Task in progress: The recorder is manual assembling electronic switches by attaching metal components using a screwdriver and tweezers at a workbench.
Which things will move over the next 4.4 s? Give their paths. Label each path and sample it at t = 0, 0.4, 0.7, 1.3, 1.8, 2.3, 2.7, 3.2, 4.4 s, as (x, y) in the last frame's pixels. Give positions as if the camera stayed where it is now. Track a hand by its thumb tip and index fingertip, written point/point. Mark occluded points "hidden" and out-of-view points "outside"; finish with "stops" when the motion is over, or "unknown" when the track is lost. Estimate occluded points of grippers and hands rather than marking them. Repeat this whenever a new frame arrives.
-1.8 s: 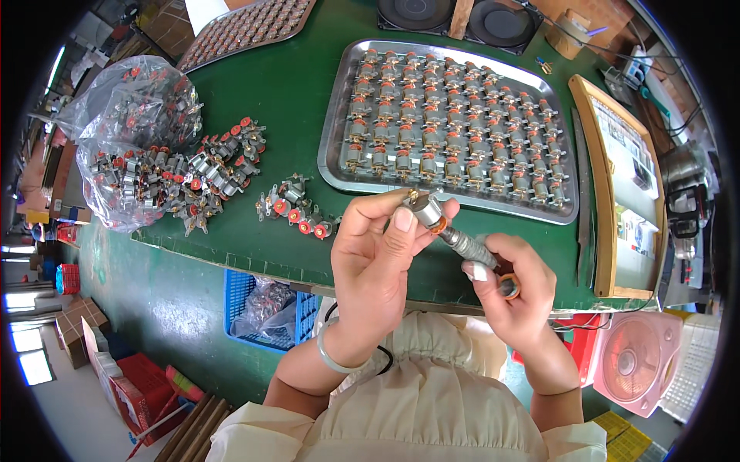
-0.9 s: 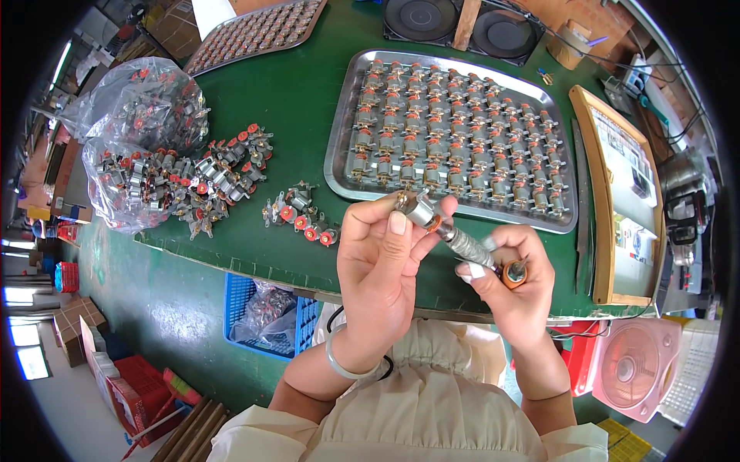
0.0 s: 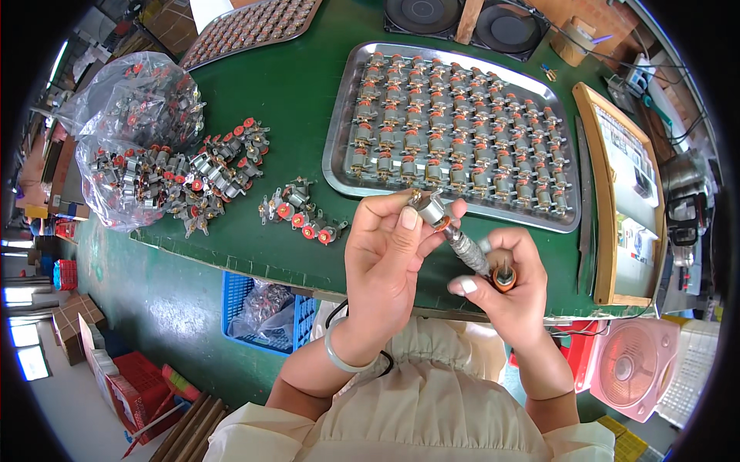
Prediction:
metal switch assembly with red cap: (420, 210) (418, 209) (364, 199) (348, 213) (413, 236) (448, 243) (450, 242) (454, 240) (427, 196)
gray tape-wrapped driver tool: (468, 251) (479, 249) (497, 247) hidden hidden hidden hidden hidden (515, 237)
orange-handled screwdriver: (503, 276) (527, 271) (519, 275) (448, 262) (509, 252) (510, 240) (510, 239) (512, 238) (475, 251)
small rectangular brass frame: hidden hidden (430, 224) (426, 225) (446, 236) (454, 240) (456, 240) (456, 243) (433, 201)
right hand: (464, 273)/(483, 255) (492, 266)/(494, 264) (498, 272)/(513, 253) (451, 249)/(447, 236) (468, 249)/(470, 233) (470, 243)/(478, 212) (468, 241)/(479, 213) (473, 243)/(481, 213) (477, 274)/(478, 250)

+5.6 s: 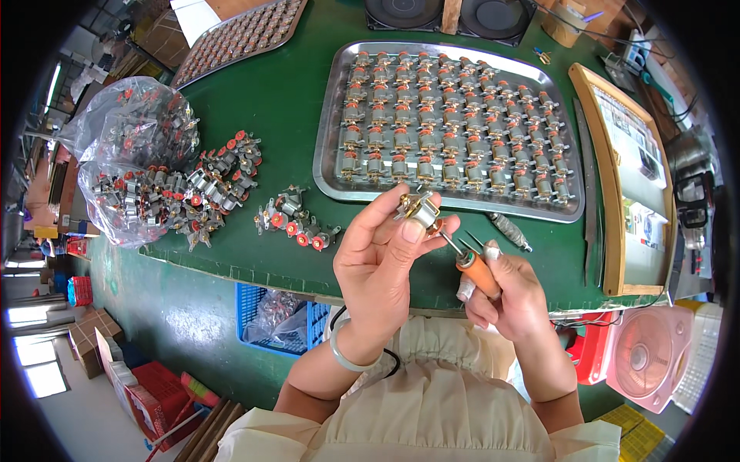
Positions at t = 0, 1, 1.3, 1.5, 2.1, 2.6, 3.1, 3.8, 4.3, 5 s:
metal switch assembly with red cap: (422, 211) (454, 257) (454, 259) (457, 257) (456, 255) (456, 254) (455, 256) (452, 244) (460, 248) (465, 240)
orange-handled screwdriver: (476, 271) (512, 219) (499, 212) (497, 210) (495, 209) (492, 205) (490, 202) (522, 238) (528, 241) (505, 277)
small rectangular brass frame: (417, 209) hidden hidden hidden hidden hidden hidden (451, 242) (458, 249) (460, 241)
left hand: (409, 226)/(398, 181) (447, 271)/(452, 243) (445, 270)/(454, 242) (450, 269)/(456, 243) (450, 268)/(454, 241) (450, 268)/(455, 241) (450, 269)/(454, 242) (436, 246)/(449, 217) (435, 234)/(457, 218) (440, 231)/(454, 222)
right hand: (503, 242)/(469, 277) (516, 228)/(529, 166) (517, 215)/(511, 155) (503, 211)/(500, 158) (504, 198)/(506, 147) (504, 215)/(497, 151) (502, 207)/(500, 159) (497, 252)/(501, 228) (493, 233)/(488, 221) (463, 271)/(473, 245)

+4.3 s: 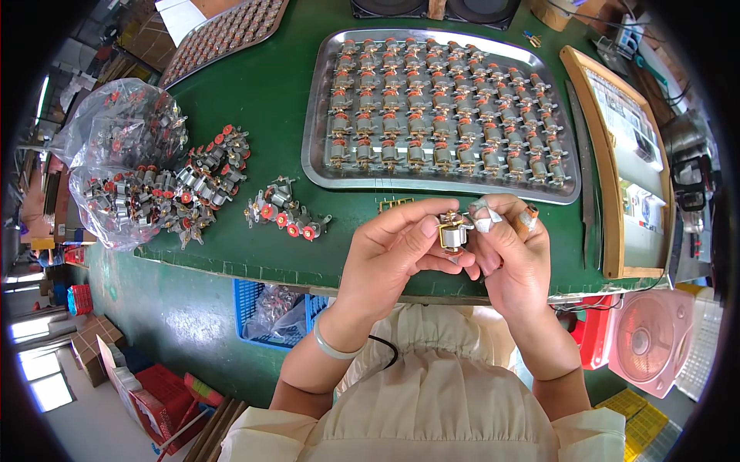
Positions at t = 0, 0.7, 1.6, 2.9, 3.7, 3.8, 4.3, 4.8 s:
metal switch assembly with red cap: (453, 232) (458, 224) (460, 218) (456, 224) (443, 213) (443, 214) (449, 218) (443, 209)
orange-handled screwdriver: (524, 223) (501, 261) (502, 263) (533, 238) (528, 271) (512, 281) (526, 258) (505, 266)
metal tweezers: hidden hidden hidden (502, 255) (492, 239) (480, 248) (481, 256) (472, 250)
small rectangular brass frame: (451, 233) (452, 225) (458, 219) (453, 227) (443, 214) (443, 215) (447, 219) (441, 210)
left hand: (426, 218)/(448, 202) (431, 215)/(446, 206) (437, 224)/(438, 209) (426, 224)/(439, 220) (428, 223)/(429, 209) (431, 225)/(431, 210) (446, 248)/(434, 221) (441, 235)/(428, 217)
right hand: (487, 215)/(481, 204) (457, 256)/(467, 229) (461, 246)/(474, 221) (503, 253)/(485, 238) (500, 257)/(501, 230) (490, 263)/(493, 234) (493, 272)/(481, 254) (491, 263)/(484, 245)

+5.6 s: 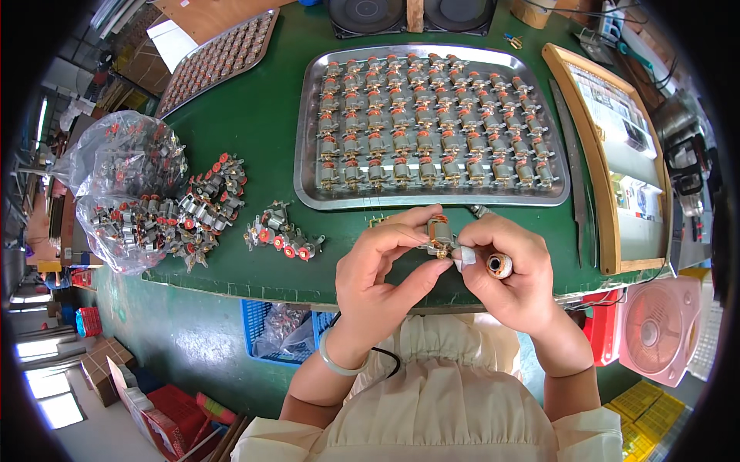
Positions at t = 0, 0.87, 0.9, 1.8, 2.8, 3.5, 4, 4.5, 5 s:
metal switch assembly with red cap: (439, 236) (438, 233) (438, 232) (431, 213) (458, 221) (486, 155) (477, 67) (478, 68) hidden
gray tape-wrapped driver tool: (481, 213) (481, 213) (481, 213) (488, 222) (497, 238) (505, 252) stops
orange-handled screwdriver: (498, 266) (488, 263) (486, 262) (500, 242) (538, 249) (507, 166) (489, 68) (500, 58) (352, 248)
metal tweezers: (460, 255) hidden hidden (480, 260) stops
small rectangular brass frame: (437, 237) (436, 234) (436, 233) (430, 213) (455, 221) hidden hidden hidden hidden
left hand: (444, 268)/(425, 235) (439, 263)/(422, 232) (441, 261)/(423, 230) (409, 215)/(412, 201) (435, 222)/(438, 207) (448, 243)/(433, 209) (350, 272)/(340, 259) (299, 267)/(289, 252) (300, 256)/(298, 241)
right hand: (465, 266)/(469, 249) (470, 258)/(472, 236) (471, 256)/(472, 235) (502, 244)/(507, 219) (516, 250)/(514, 240) (517, 160)/(509, 147) (498, 73)/(487, 65) (507, 64)/(497, 58) (349, 263)/(357, 229)

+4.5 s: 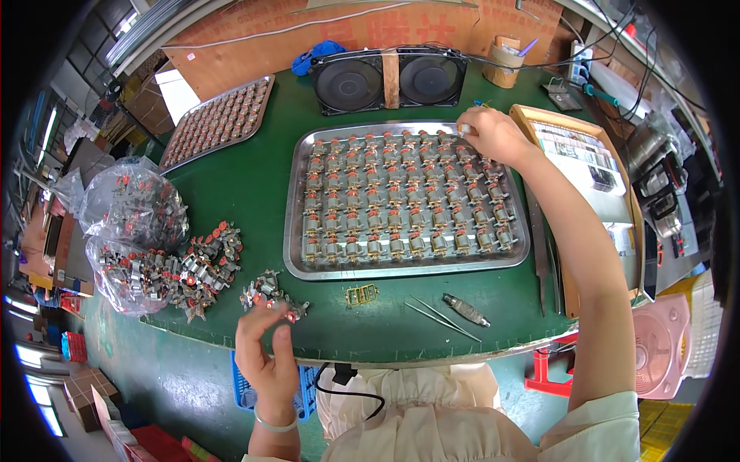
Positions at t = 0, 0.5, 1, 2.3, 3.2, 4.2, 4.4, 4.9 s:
metal switch assembly with red cap: (296, 312) (296, 312) (289, 312) (313, 333) (383, 380) (391, 384) (387, 374) (392, 344)
orange-handled screwdriver: (465, 129) (329, 311) (309, 313) (365, 312) (432, 369) (442, 378) (471, 358) (443, 347)
left hand: (285, 326)/(277, 313) (286, 316)/(285, 304) (287, 314)/(284, 303) (265, 326)/(260, 321) (412, 379)/(410, 368) (400, 388)/(388, 365) (393, 374)/(391, 351) (395, 349)/(383, 307)
right hand: (471, 135)/(462, 129) (327, 324)/(333, 295) (306, 320)/(313, 303) (335, 330)/(340, 324) (401, 368)/(399, 361) (419, 379)/(410, 375) (432, 358)/(429, 339) (428, 341)/(402, 328)

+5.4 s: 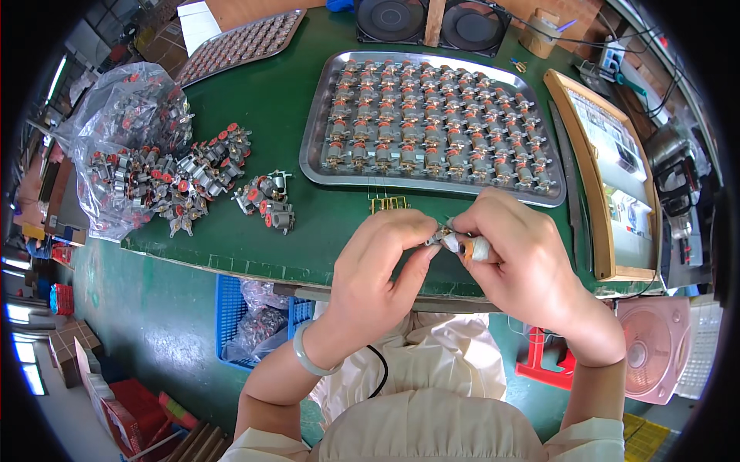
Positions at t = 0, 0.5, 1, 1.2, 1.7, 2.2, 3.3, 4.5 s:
metal switch assembly with red cap: (443, 236) (353, 213) (351, 215) (357, 216) (404, 231) (408, 212) (420, 209) hidden
gray tape-wrapped driver tool: (507, 243) (507, 243) (507, 243) hidden hidden hidden (500, 234) (476, 234)
orange-handled screwdriver: (478, 249) (484, 227) (409, 237) (433, 235) (463, 203) (473, 195) (514, 249) (525, 258)
small rectangular brass frame: (399, 203) (399, 203) (399, 203) (407, 209) (408, 222) (410, 210) (419, 205) hidden
left hand: (427, 248)/(430, 228) (345, 218)/(343, 199) (331, 214)/(338, 205) (341, 216)/(344, 204) (389, 228)/(387, 215) (393, 213)/(390, 201) (412, 213)/(401, 177) unknown
right hand: (468, 250)/(473, 233) (460, 241)/(464, 220) (412, 236)/(420, 221) (429, 235)/(428, 217) (437, 225)/(436, 198) (431, 212)/(437, 193) (511, 255)/(518, 233) (473, 278)/(494, 248)

